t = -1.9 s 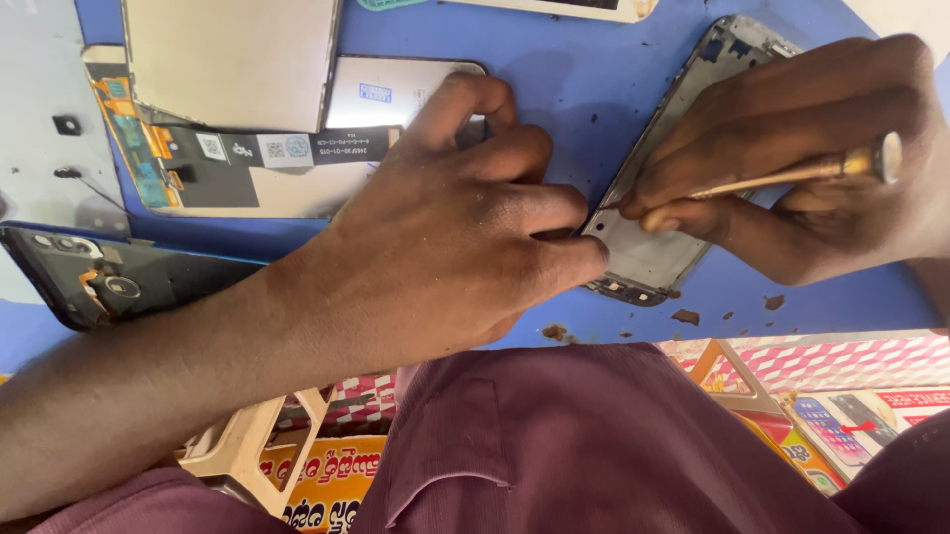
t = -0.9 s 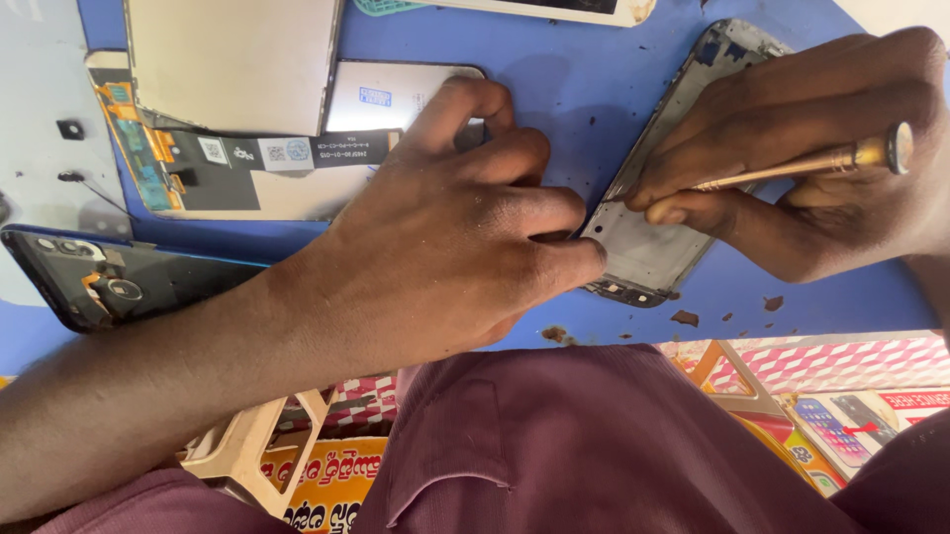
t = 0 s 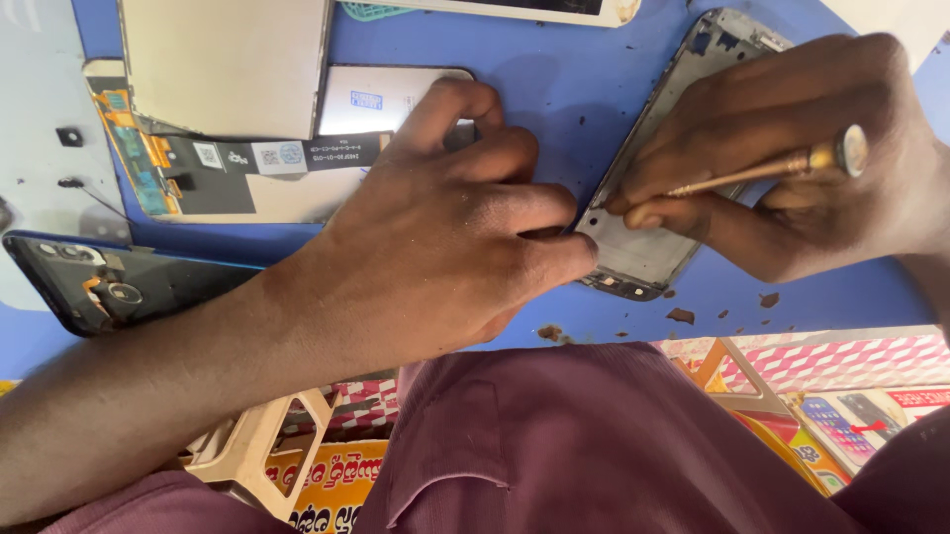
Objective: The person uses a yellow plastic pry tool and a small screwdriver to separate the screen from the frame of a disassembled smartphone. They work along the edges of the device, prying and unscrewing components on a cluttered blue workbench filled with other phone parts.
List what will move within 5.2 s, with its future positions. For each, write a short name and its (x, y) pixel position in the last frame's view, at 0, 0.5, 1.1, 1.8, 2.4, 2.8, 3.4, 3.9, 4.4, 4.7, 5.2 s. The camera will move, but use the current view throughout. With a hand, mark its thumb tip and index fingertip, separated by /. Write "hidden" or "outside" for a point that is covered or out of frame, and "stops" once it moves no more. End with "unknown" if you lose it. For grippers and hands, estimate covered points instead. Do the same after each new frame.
small copper-coloured screwdriver: (739, 177) (762, 163) (818, 121) (892, 205) (808, 152) (783, 148) (770, 151) (768, 141) (771, 147) (781, 147) (784, 158)
grey phone frame with black back: (675, 156) (680, 151) (685, 142) (605, 150) (566, 225) (574, 212) stops
left hand: (552, 270)/(554, 266) (550, 267)/(553, 266) (550, 232)/(520, 227) (484, 166)/(497, 124) (535, 204)/(568, 169) (567, 217)/(575, 129) (567, 220)/(568, 136) (570, 221)/(568, 145) (568, 225)/(574, 141) (571, 225)/(569, 145) (572, 220)/(577, 138)
right hand: (636, 207)/(631, 183) (644, 197)/(643, 172) (686, 156)/(685, 147) (755, 220)/(726, 192) (696, 147)/(690, 110) (682, 133)/(679, 103) (678, 140)/(681, 128) (672, 131)/(676, 108) (672, 127)/(673, 113) (680, 132)/(679, 118) (685, 157)/(676, 140)

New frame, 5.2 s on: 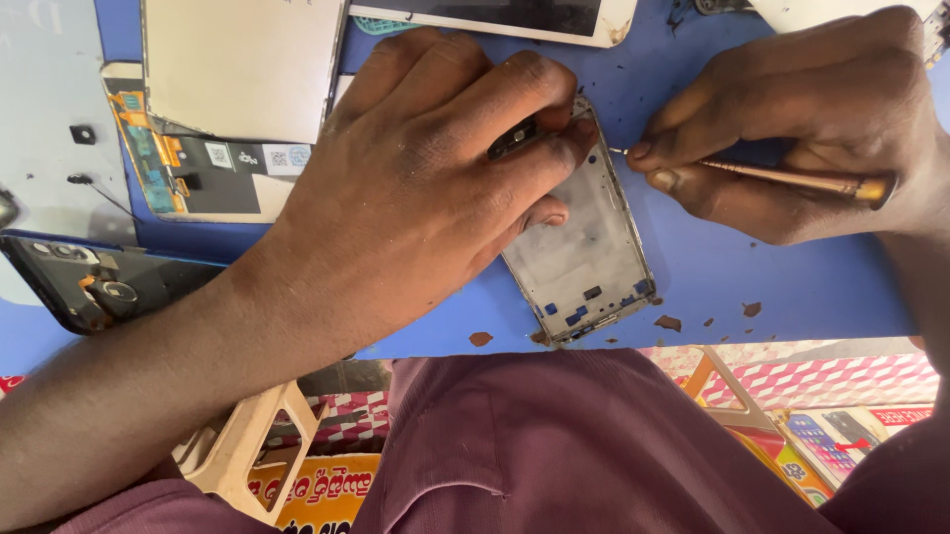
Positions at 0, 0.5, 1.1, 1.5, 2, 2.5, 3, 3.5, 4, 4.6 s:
small copper-coloured screwdriver: (757, 172) (765, 151) (771, 154) (765, 154) (767, 154) (771, 151) (768, 145) (725, 147) (739, 199) (691, 189)
grey phone frame with black back: (563, 225) (566, 222) (566, 224) (566, 227) (564, 227) (564, 226) (576, 226) (586, 251) (583, 268) (563, 261)
left hand: (563, 229)/(567, 152) (567, 224)/(566, 152) (568, 222)/(570, 154) (562, 222)/(569, 157) (560, 224)/(571, 159) (561, 219)/(568, 158) (557, 236)/(593, 132) (555, 257)/(594, 149) (563, 266)/(597, 159) (553, 252)/(566, 164)
right hand: (668, 171)/(658, 155) (654, 160)/(655, 142) (654, 165)/(655, 146) (655, 165)/(656, 147) (655, 166)/(656, 147) (651, 162)/(648, 149) (663, 167)/(663, 141) (656, 137)/(642, 123) (662, 223)/(654, 191) (620, 187)/(625, 169)

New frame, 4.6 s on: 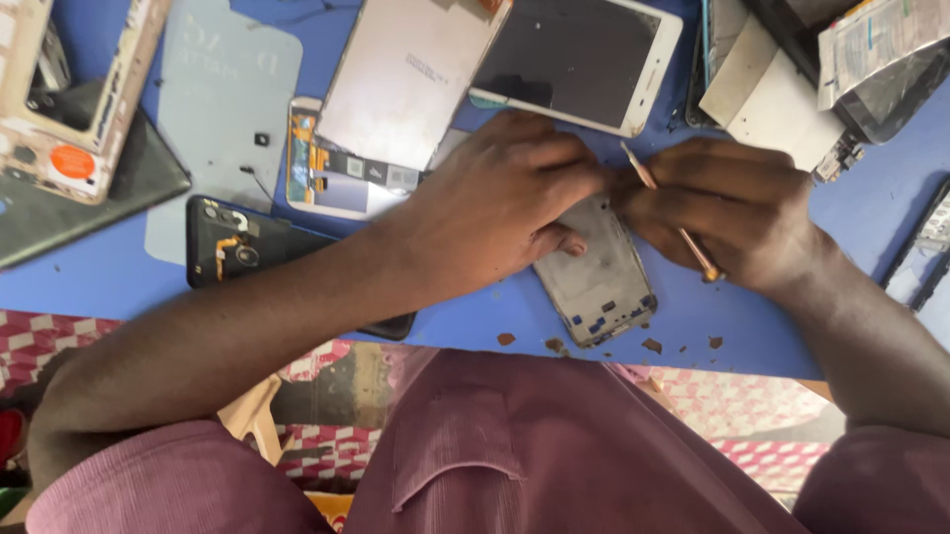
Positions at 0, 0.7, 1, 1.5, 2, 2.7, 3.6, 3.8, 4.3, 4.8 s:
small copper-coloured screwdriver: (672, 214) (662, 210) (671, 222) (672, 205) (670, 200) (669, 195) (710, 179) (814, 203) outside outside
grey phone frame with black back: (585, 258) (566, 257) (564, 261) (570, 261) (565, 259) (563, 259) (578, 251) (597, 260) (707, 250) (778, 217)
left hand: (578, 253)/(593, 190) (566, 247)/(589, 187) (571, 254)/(591, 193) (573, 253)/(585, 203) (571, 250)/(582, 200) (565, 248)/(575, 198) (575, 248)/(616, 152) (586, 256)/(601, 170) (652, 325)/(683, 330) (663, 299)/(682, 308)
right hand: (625, 213)/(632, 197) (621, 214)/(629, 199) (622, 231)/(630, 208) (613, 213)/(627, 190) (613, 217)/(621, 187) (612, 204)/(621, 179) (652, 162)/(659, 156) (731, 167)/(749, 164) (920, 269)/outside outside

